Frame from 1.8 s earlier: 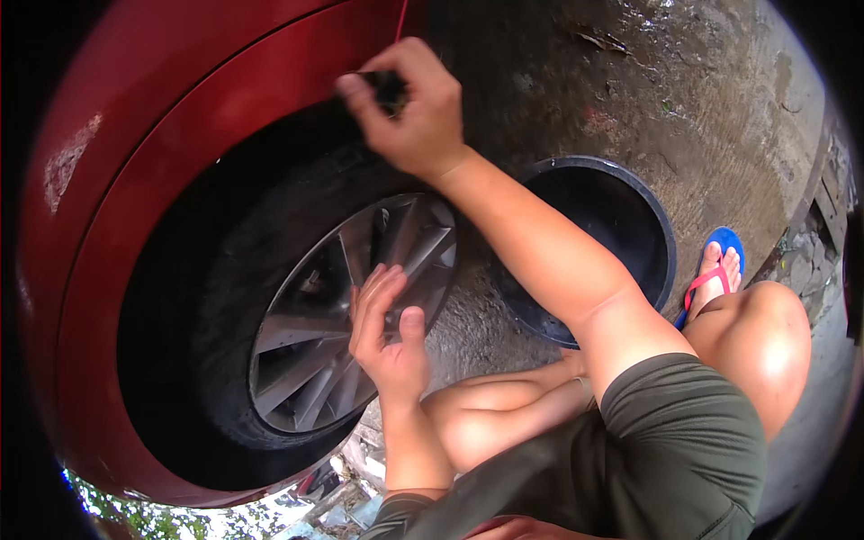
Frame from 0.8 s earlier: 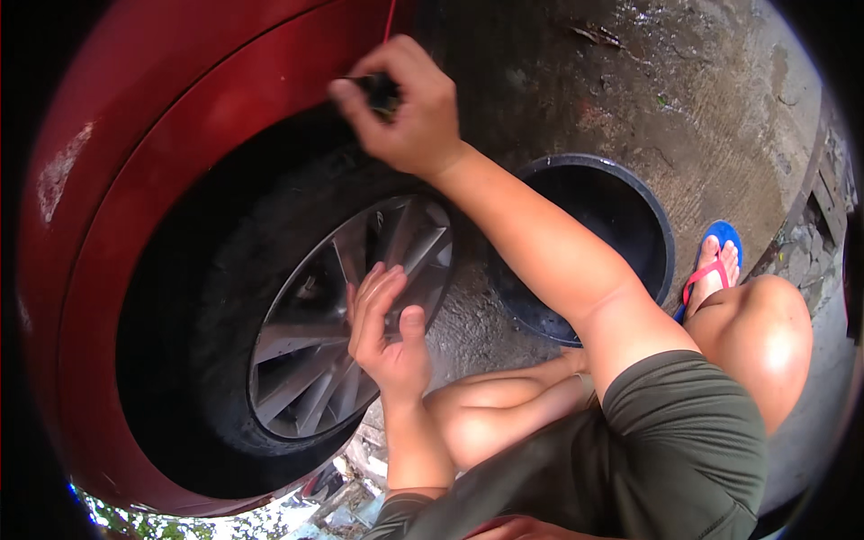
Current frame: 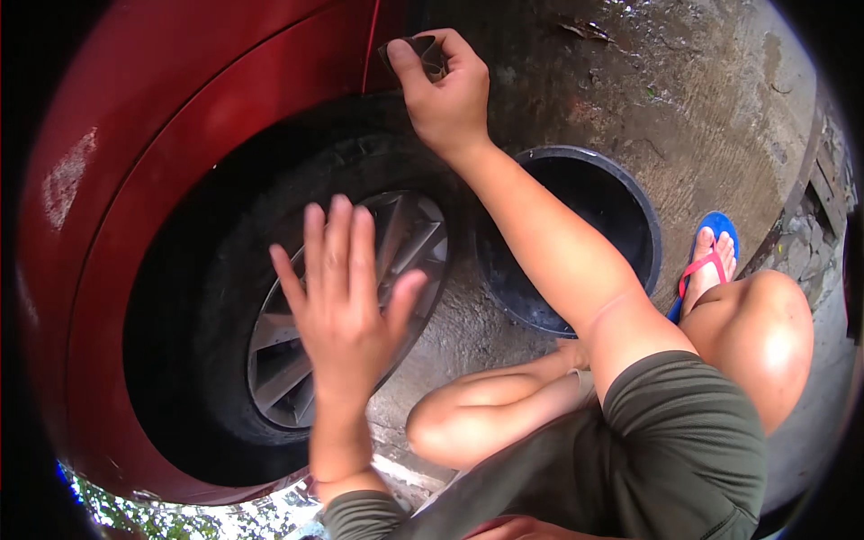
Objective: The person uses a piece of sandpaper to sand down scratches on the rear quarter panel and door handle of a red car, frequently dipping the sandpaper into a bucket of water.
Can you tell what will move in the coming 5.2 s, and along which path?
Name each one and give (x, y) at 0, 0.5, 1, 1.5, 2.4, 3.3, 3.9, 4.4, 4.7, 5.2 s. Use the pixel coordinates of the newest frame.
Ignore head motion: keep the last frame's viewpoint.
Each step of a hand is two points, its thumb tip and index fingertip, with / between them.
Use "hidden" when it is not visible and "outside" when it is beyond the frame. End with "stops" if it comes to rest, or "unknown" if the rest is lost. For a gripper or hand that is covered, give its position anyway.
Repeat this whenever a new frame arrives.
folded dark sandpaper: (420, 58) (385, 90) (381, 97) (384, 92) (375, 94) (328, 77) (328, 109) (328, 96) (339, 102) (382, 92)
left hand: (413, 273)/(360, 212) (324, 208)/(301, 121) (488, 320)/(467, 292) (489, 291)/(462, 263) (449, 282)/(426, 257) (464, 290)/(440, 261) (473, 288)/(452, 261) (474, 285)/(456, 259) (477, 284)/(458, 261) (472, 275)/(454, 253)
right hand: (392, 48)/(408, 59) (360, 84)/(374, 95) (354, 89)/(367, 101) (356, 85)/(369, 99) (339, 85)/(355, 93) (289, 73)/(318, 65) (287, 102)/(319, 95) (287, 90)/(319, 86) (306, 85)/(333, 90) (350, 77)/(366, 90)

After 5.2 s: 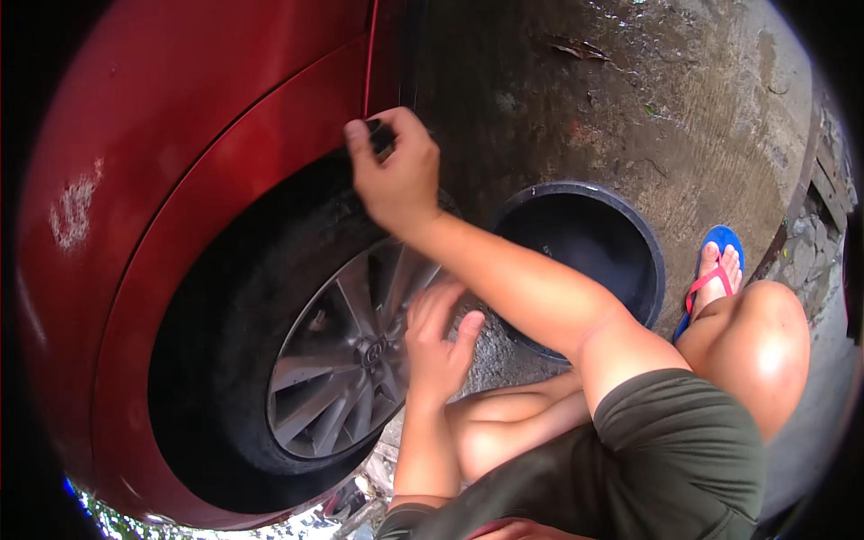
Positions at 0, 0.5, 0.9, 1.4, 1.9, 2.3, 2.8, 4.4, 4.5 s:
folded dark sandpaper: (379, 138) (402, 136) (384, 127) (383, 101) (383, 91) (358, 123) (332, 141) (354, 88) (337, 123)
left hand: (480, 313)/(462, 290) (482, 317)/(466, 291) (483, 314)/(467, 286) (495, 319)/(481, 289) (497, 318)/(482, 286) (496, 316)/(481, 287) (505, 321)/(489, 287) (511, 318)/(496, 283) (512, 322)/(497, 287)
right hand: (345, 125)/(364, 135) (376, 130)/(392, 133) (357, 120)/(378, 115) (353, 106)/(375, 102) (356, 77)/(377, 84) (321, 109)/(349, 104) (296, 132)/(320, 125) (300, 116)/(317, 110) (291, 138)/(308, 131)

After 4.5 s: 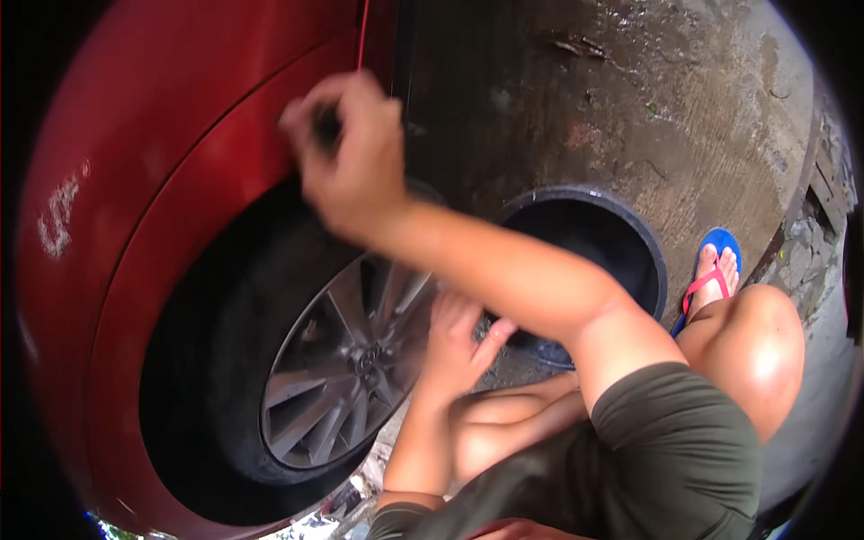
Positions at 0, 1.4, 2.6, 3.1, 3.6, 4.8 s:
folded dark sandpaper: (325, 124) (369, 37) (374, 48) (321, 107) (315, 91) (324, 132)
right hand: (275, 142)/(294, 134) (340, 43)/(366, 44) (329, 59)/(353, 63) (302, 84)/(325, 86) (291, 70)/(319, 75) (286, 127)/(306, 121)

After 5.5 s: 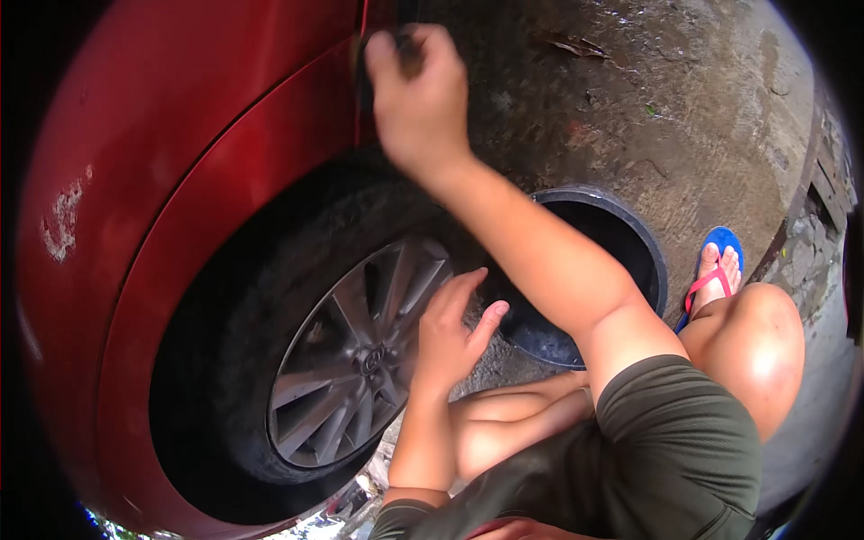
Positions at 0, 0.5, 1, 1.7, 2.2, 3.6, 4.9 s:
folded dark sandpaper: (401, 55) (372, 102) (374, 120) (372, 149) (321, 177) (326, 165) (301, 123)
left hand: (503, 308)/(482, 278) (507, 308)/(485, 277) (514, 315)/(491, 282) (508, 327)/(488, 298) (504, 331)/(487, 301) (514, 324)/(496, 293) (511, 319)/(493, 295)
right hand: (368, 54)/(387, 60) (346, 84)/(368, 87) (345, 102)/(370, 105) (333, 144)/(353, 149) (304, 157)/(328, 149) (293, 122)/(331, 117) (273, 100)/(315, 95)

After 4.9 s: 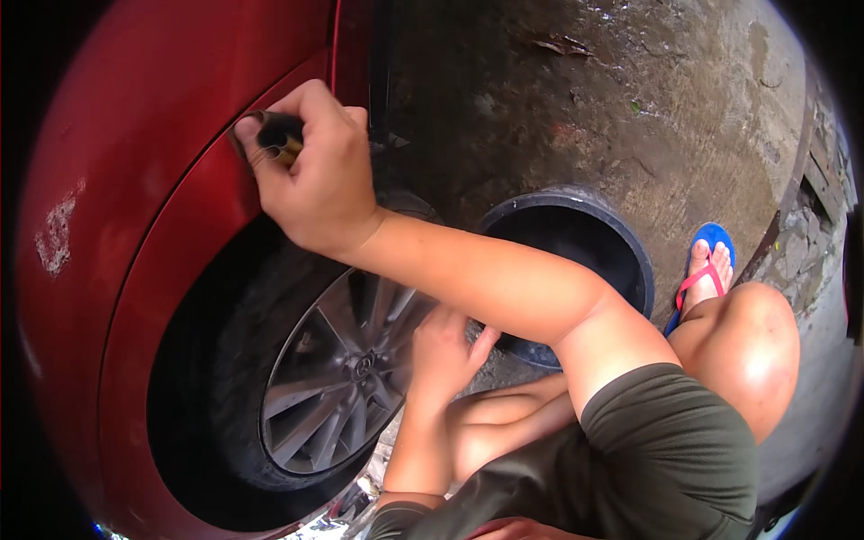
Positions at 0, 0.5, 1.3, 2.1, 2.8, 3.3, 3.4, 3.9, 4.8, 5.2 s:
folded dark sandpaper: (278, 136) (351, 51) (351, 155) outside (469, 9) (394, 48) (388, 64) (285, 126) (241, 160) (268, 151)
left hand: (499, 323)/(480, 300) (506, 318)/(485, 286) (494, 327)/(472, 284) (413, 282)/(394, 240) (469, 222)/(455, 221) (268, 213)/(291, 131) (240, 264)/(248, 179) (220, 402)/(153, 411) (503, 339)/(463, 297) (503, 341)/(467, 299)
right hand: (250, 115)/(291, 108) (324, 53)/(350, 64) (334, 130)/(362, 128) outside outside (383, 32)/(380, 30) (350, 55)/(361, 59) (232, 133)/(261, 130) (199, 178)/(236, 172) (220, 162)/(248, 155)

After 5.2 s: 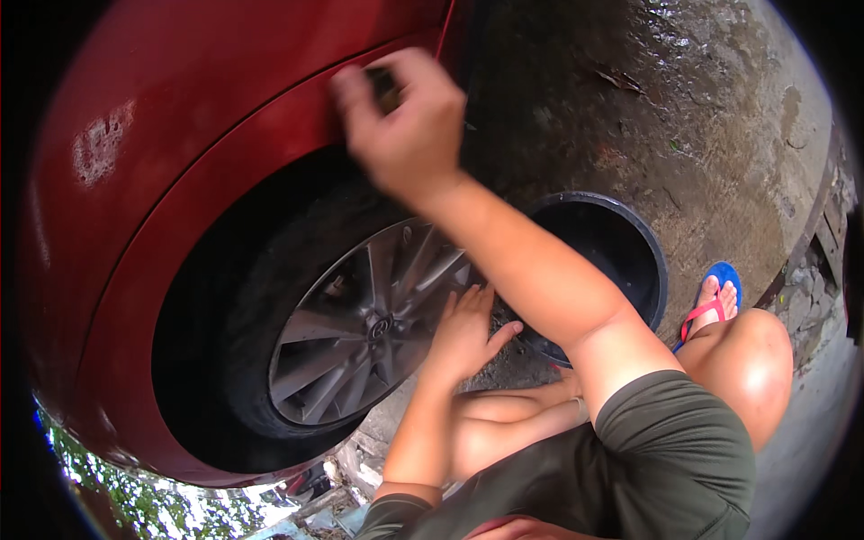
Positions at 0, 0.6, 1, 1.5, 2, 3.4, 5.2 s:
folded dark sandpaper: (381, 89) (386, 88) (384, 104) (390, 104) (346, 150) (322, 164) (286, 152)
left hand: (521, 329)/(494, 285) (520, 326)/(495, 289) (521, 327)/(493, 285) (521, 324)/(495, 285) (521, 326)/(498, 291) (513, 322)/(510, 298) (536, 309)/(505, 290)
right hand: (337, 83)/(362, 87) (338, 97)/(365, 100) (350, 80)/(375, 86) (351, 86)/(380, 91) (321, 131)/(347, 132) (303, 148)/(328, 154) (328, 110)/(357, 104)

